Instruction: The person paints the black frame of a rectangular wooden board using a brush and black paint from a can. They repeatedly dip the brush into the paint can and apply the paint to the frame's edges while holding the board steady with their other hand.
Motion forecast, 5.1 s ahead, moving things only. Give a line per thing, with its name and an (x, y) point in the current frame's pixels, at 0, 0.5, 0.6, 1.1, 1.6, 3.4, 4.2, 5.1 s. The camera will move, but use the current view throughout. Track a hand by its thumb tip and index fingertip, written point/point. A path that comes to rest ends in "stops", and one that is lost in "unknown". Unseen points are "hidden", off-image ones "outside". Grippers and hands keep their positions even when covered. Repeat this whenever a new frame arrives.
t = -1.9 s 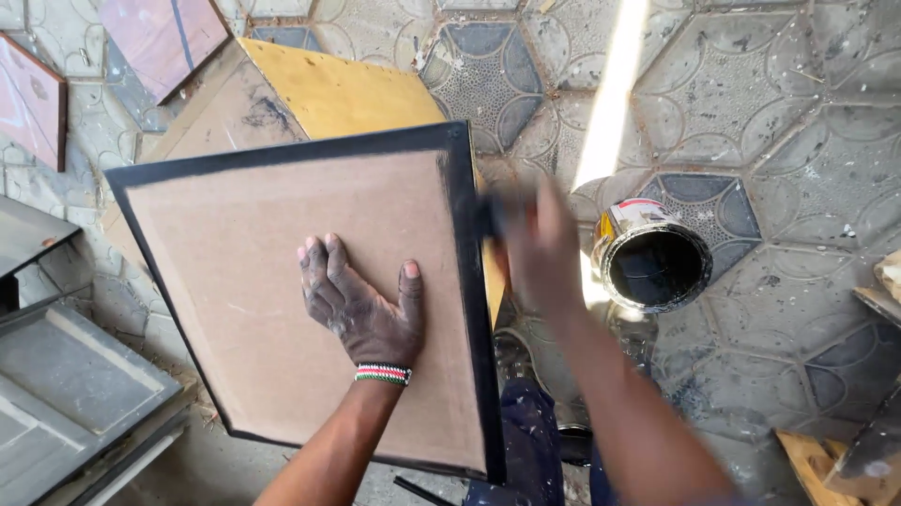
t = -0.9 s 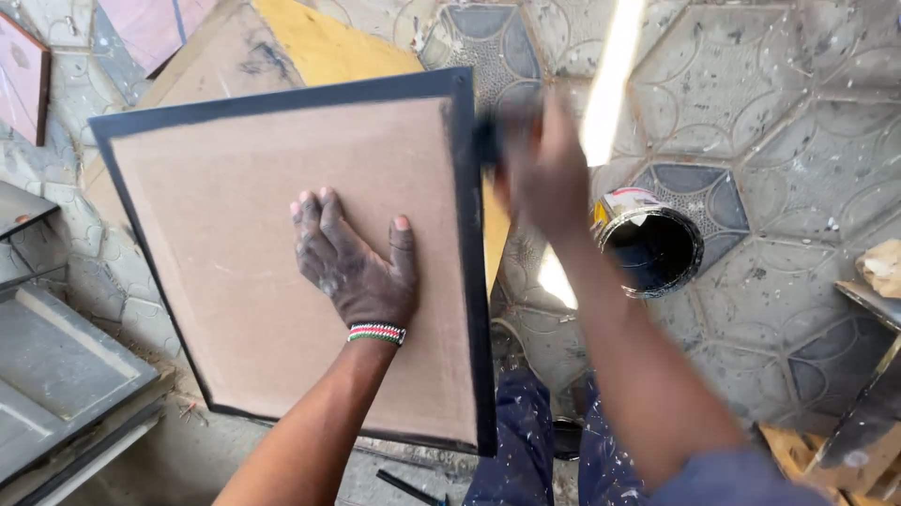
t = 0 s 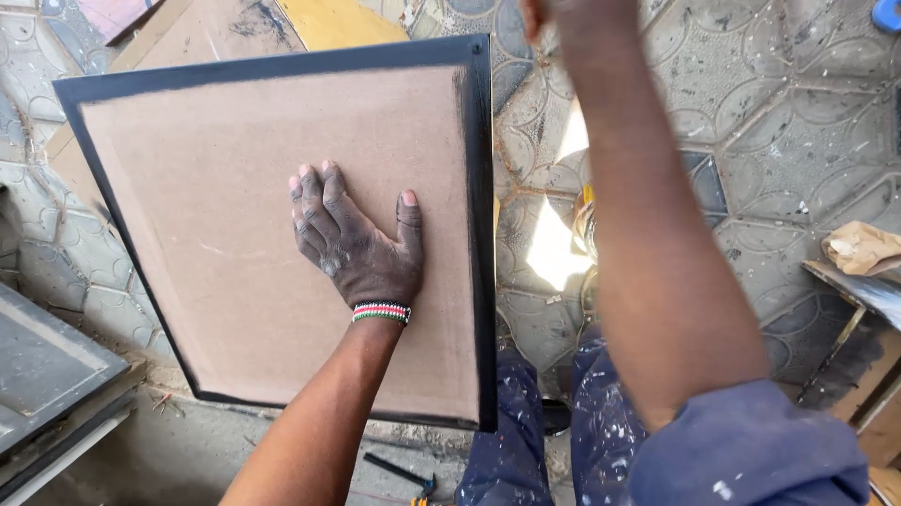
wooden board with black frame: (298, 239) (290, 227) (287, 224) (294, 232) (295, 237) (323, 278) (366, 291) (332, 289)
black sponge brush with orange cloth: (532, 14) (516, 268) (516, 313) (511, 384) (509, 394) (548, 461) (572, 473) (656, 297)
left hand: (408, 195)/(326, 166) (403, 194)/(324, 166) (402, 193)/(325, 166) (430, 206)/(379, 177) (422, 203)/(377, 181) (421, 227)/(399, 225) (470, 426)/(461, 416) (537, 384)/(536, 378)
right hand: outside/(528, 24) (502, 242)/(500, 270) (508, 298)/(498, 303) (508, 368)/(502, 367) (511, 373)/(509, 373) (540, 443)/(532, 448) (585, 462)/(573, 447) (666, 286)/(666, 298)

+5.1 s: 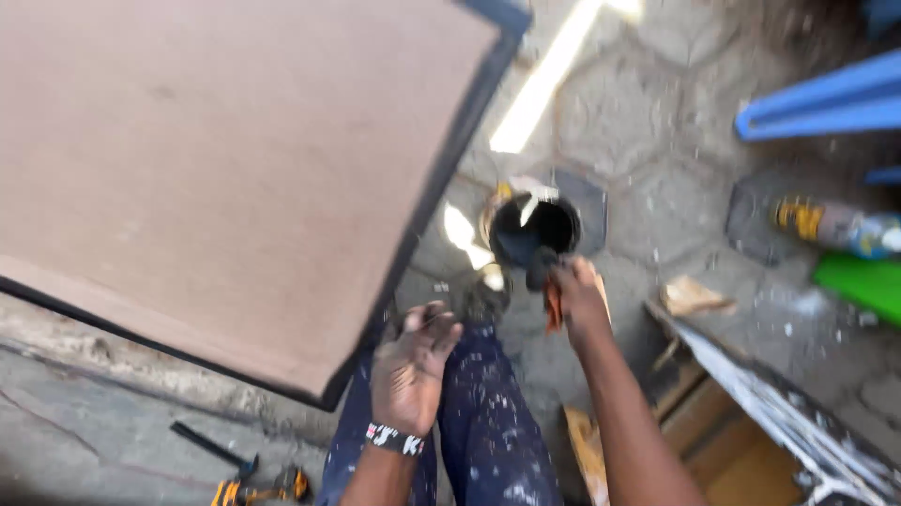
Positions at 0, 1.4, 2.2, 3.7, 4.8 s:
wooden board with black frame: (197, 148) (197, 148) (197, 148) (222, 93) (215, 96)
black sponge brush with orange cloth: (546, 278) (519, 250) (560, 274) outside (368, 350)
left hand: (418, 328)/(418, 324) (501, 295)/(506, 297) (515, 299)/(518, 324) (352, 123)/(277, 52) (349, 122)/(268, 53)
right hand: (558, 269)/(555, 281) (515, 240)/(519, 248) (574, 259)/(554, 259) outside/(572, 21) (372, 359)/(387, 369)

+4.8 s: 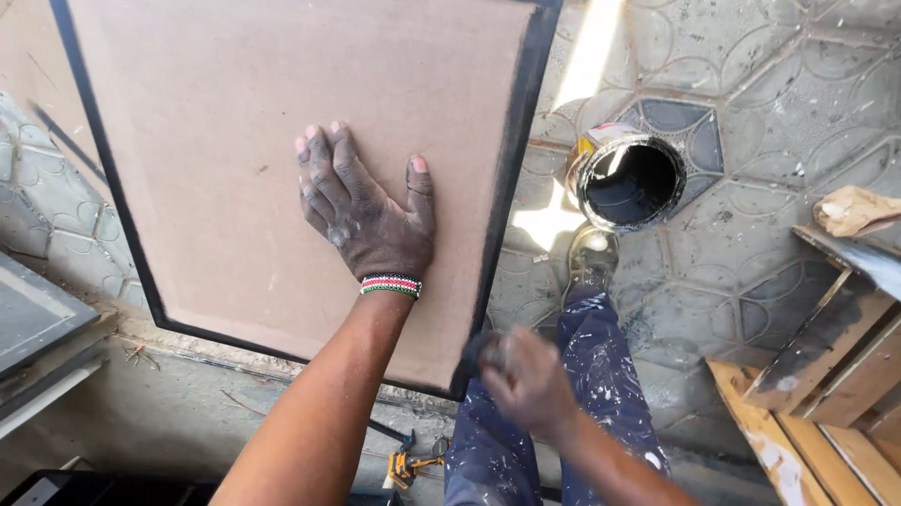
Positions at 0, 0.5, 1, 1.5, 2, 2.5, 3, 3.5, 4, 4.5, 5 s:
wooden board with black frame: (307, 169) (284, 160) (272, 137) (288, 153) (293, 161) (305, 178) (298, 181) (304, 186) (301, 183) (336, 185) (372, 203)
black sponge brush with orange cloth: (483, 356) (540, 193) (507, 250) (488, 395) (529, 233) outside (484, 404) (515, 365) (492, 379) (578, 308) (546, 373)
left hand: (416, 160)/(336, 126) (409, 156)/(338, 122) (403, 148)/(336, 118) (408, 154)/(345, 123) (414, 152)/(341, 117) (410, 154)/(338, 120) (410, 147)/(335, 119) (412, 142)/(342, 126) (416, 147)/(345, 114) (424, 147)/(346, 116) (387, 222)/(388, 207)
right hand: (488, 363)/(504, 370) (543, 161)/(549, 172) (525, 219)/(524, 184) (484, 386)/(466, 370) (522, 204)/(507, 216) outside (494, 415)/(496, 421) (520, 348)/(516, 339) (490, 359)/(474, 360) (567, 289)/(531, 295) (542, 351)/(527, 362)

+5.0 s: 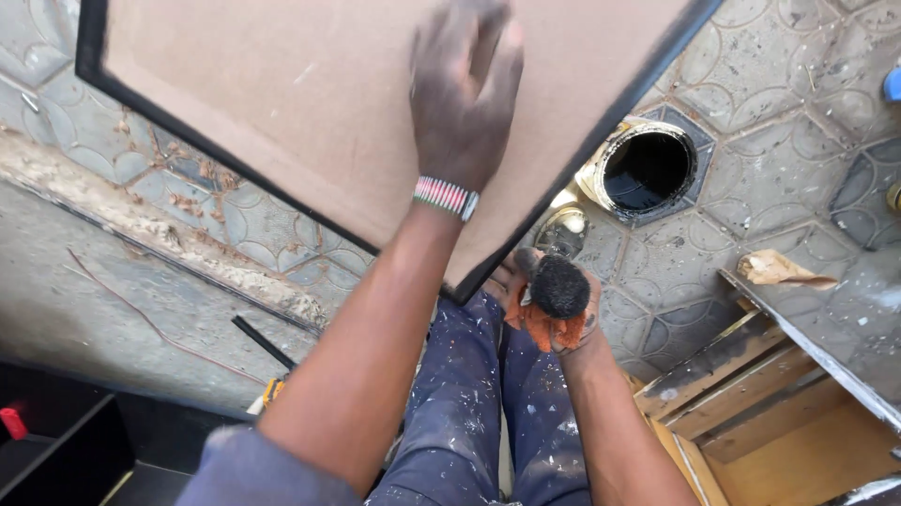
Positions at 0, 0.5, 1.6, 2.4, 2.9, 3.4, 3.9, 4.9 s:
wooden board with black frame: (394, 70) (442, 94) (458, 41) (451, 7) (447, 28) (441, 45) (460, 54) (431, 65)
black sponge brush with orange cloth: (556, 295) (559, 300) (590, 295) (601, 300) (585, 316) (588, 308) (609, 286) (619, 269)
left hand: (511, 31)/(510, 18) (336, 242)/(394, 213) (272, 198)/(316, 167) (327, 239)/(354, 228) (319, 234)/(341, 221) (343, 249)/(365, 249) (378, 262)/(456, 234) (369, 253)/(385, 232)
right hand: (559, 272)/(540, 279) (557, 279)/(548, 287) (587, 278)/(582, 278) (622, 293)/(586, 261) (610, 286)/(571, 275) (636, 275)/(567, 248) (636, 258)/(594, 222) (625, 238)/(598, 240)

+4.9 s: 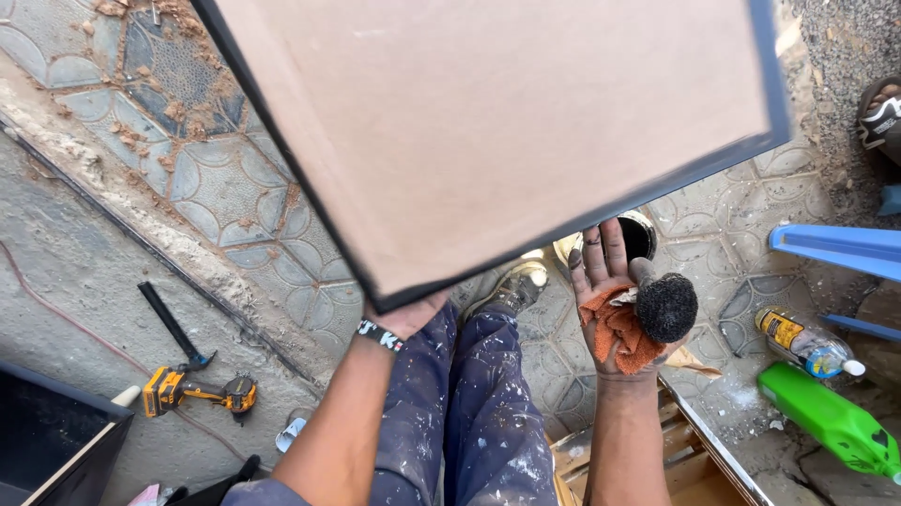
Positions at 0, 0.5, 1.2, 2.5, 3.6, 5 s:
wooden board with black frame: (493, 98) (446, 85) (457, 94) (488, 61) (484, 159) (484, 159)
black sponge brush with orange cloth: (655, 315) (678, 256) (690, 289) (593, 348) (605, 240) (591, 255)
left hand: (373, 249)/(398, 233) (372, 267)/(385, 248) (324, 317)/(352, 276) (311, 197)/(391, 176) (572, 283)/(578, 293) (582, 271)/(563, 268)
right hand: (665, 291)/(641, 287) (707, 246)/(665, 224) (741, 286)/(684, 265) (641, 337)/(594, 325) (608, 240)/(605, 242) (590, 244)/(595, 249)

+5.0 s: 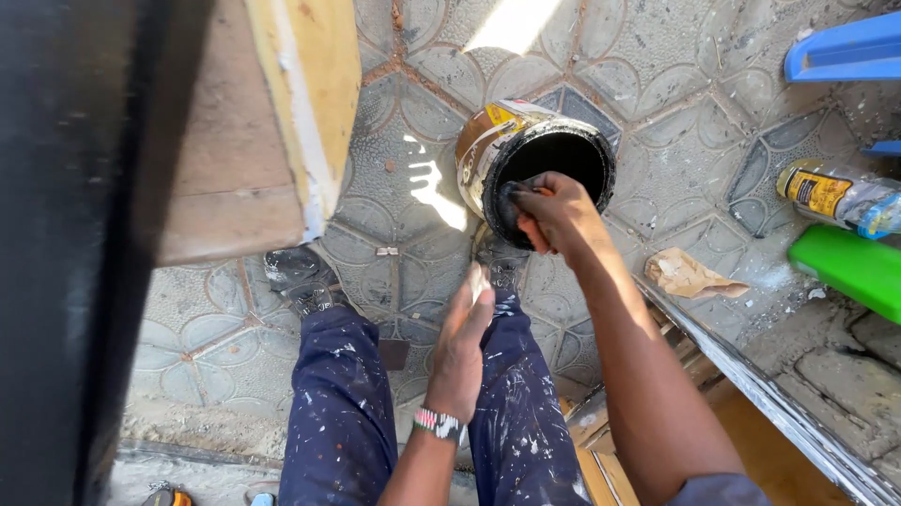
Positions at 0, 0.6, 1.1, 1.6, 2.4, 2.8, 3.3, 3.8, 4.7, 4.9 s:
black sponge brush with orange cloth: (521, 208) (584, 220) (633, 202) (633, 188) (586, 226) (622, 214) (539, 184) (531, 181) (539, 207) (529, 216)
can of black paint: (539, 174) (539, 174) (553, 177) (531, 165) (499, 204) (547, 173) stops
left hand: (485, 293)/(472, 264) (481, 221)/(468, 220) (517, 179)/(499, 168) (478, 193)/(463, 182) (432, 236)/(425, 220) (511, 215)/(477, 199) (513, 281)/(499, 265) (500, 276)/(493, 264) (480, 266)/(485, 258) (489, 265)/(488, 271)
right hand: (514, 192)/(525, 197) (598, 214)/(596, 206) (652, 201)/(642, 201) (638, 183)/(638, 160) (626, 211)/(619, 194) (644, 204)/(638, 207) (553, 176)/(560, 179) (537, 162)/(534, 172) (536, 197)/(535, 212) (525, 200)/(536, 217)

